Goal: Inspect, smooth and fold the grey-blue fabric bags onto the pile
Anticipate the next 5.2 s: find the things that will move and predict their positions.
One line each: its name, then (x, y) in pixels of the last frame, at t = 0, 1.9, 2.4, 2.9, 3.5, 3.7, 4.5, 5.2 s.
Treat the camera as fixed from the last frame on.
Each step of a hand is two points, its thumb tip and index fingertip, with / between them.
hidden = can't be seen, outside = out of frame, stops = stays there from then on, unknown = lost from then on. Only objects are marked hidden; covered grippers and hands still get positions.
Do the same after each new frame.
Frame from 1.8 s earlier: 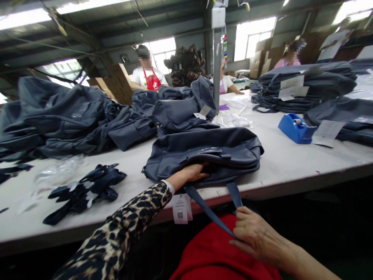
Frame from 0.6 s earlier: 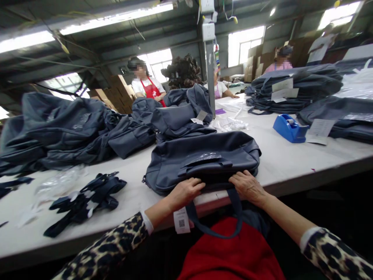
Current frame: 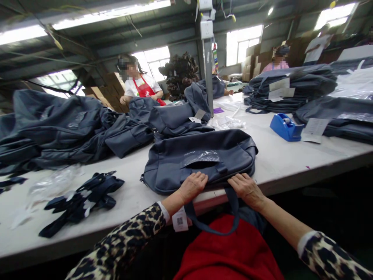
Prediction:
grey-blue fabric bag: (200, 160) (210, 159) (210, 164) (204, 168) (203, 162) (206, 166) (208, 179) (202, 180)
left hand: (205, 182)/(208, 179) (153, 175)/(154, 179) (170, 177)/(174, 178) (217, 171)/(218, 156) (217, 168)/(216, 152) (199, 151)/(202, 150) (179, 154)/(178, 152) (168, 155)/(167, 160)

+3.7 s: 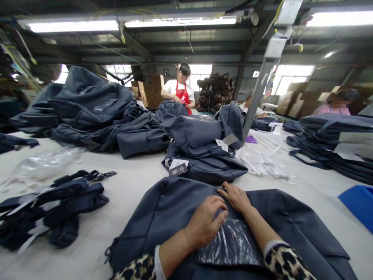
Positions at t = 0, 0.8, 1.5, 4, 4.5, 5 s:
grey-blue fabric bag: (224, 232) (249, 233) (268, 279) hidden hidden hidden
left hand: (225, 212)/(228, 209) (190, 187)/(188, 181) (175, 182)/(171, 187) (218, 223)/(220, 208) unknown
right hand: (218, 190)/(221, 190) (257, 189)/(254, 188) (297, 192)/(287, 189) outside/(243, 270) unknown

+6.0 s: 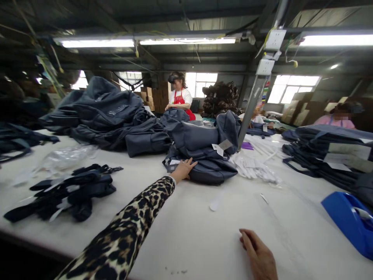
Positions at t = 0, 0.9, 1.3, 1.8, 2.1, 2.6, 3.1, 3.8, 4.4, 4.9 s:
grey-blue fabric bag: (202, 167) (201, 145) (214, 207) (223, 265) outside outside outside (214, 266) (213, 254) (214, 265)
left hand: (190, 176)/(196, 164) (185, 139)/(181, 141) (226, 234)/(223, 233) unknown
right hand: (243, 235)/(240, 233) (254, 209)/(254, 201) (285, 249)/(277, 235) unknown

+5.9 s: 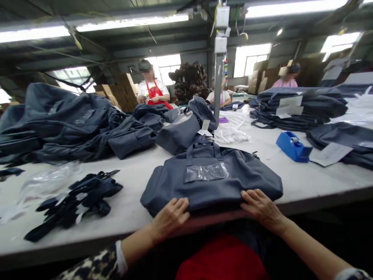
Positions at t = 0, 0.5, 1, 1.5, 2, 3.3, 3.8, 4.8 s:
left hand: (185, 206)/(184, 208) (181, 199)/(191, 195) (192, 215)/(196, 197) (223, 191)/(224, 177) (213, 189)/(215, 176) (194, 179)/(192, 169) (204, 199)/(201, 197) (199, 184)/(203, 180)
right hand: (246, 199)/(243, 203) (249, 195)/(236, 186) (247, 200)/(232, 191) (237, 196)/(230, 184) (236, 179)/(232, 169) (222, 187)/(217, 180) (220, 184)/(217, 178) (220, 178)/(217, 175)

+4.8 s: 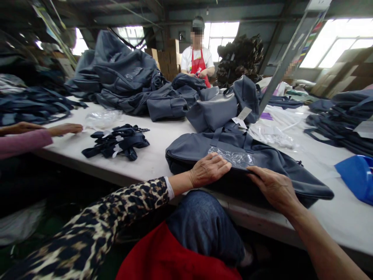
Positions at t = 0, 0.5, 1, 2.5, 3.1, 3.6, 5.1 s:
grey-blue fabric bag: (239, 165) (239, 167) (252, 164) (259, 213) (255, 204) (236, 192) (230, 183)
left hand: (224, 172)/(229, 169) (226, 171)/(226, 170) (235, 146)/(235, 144) (199, 188)/(224, 159) (213, 168)/(202, 154) (233, 180)/(211, 153) (187, 193)/(201, 189)
right hand: (249, 176)/(246, 171) (244, 204)/(235, 196) (246, 183)/(236, 168) (254, 202)/(268, 197) (225, 183)/(248, 182) (370, 246)/outside (264, 226)/(239, 210)

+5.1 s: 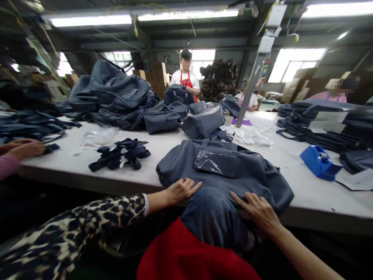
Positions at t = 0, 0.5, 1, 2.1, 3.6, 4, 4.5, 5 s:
grey-blue fabric bag: (223, 173) (219, 171) (216, 168) (211, 162) (190, 156) (197, 158) (214, 169) (210, 169)
left hand: (190, 187)/(201, 182) (188, 195)/(196, 192) (197, 164)/(201, 161) (168, 159)/(167, 154) (159, 171)/(161, 163) (158, 163)/(158, 164) (169, 161)/(171, 151) unknown
right hand: (251, 200)/(232, 191) (250, 202)/(232, 193) (244, 177)/(238, 170) unknown

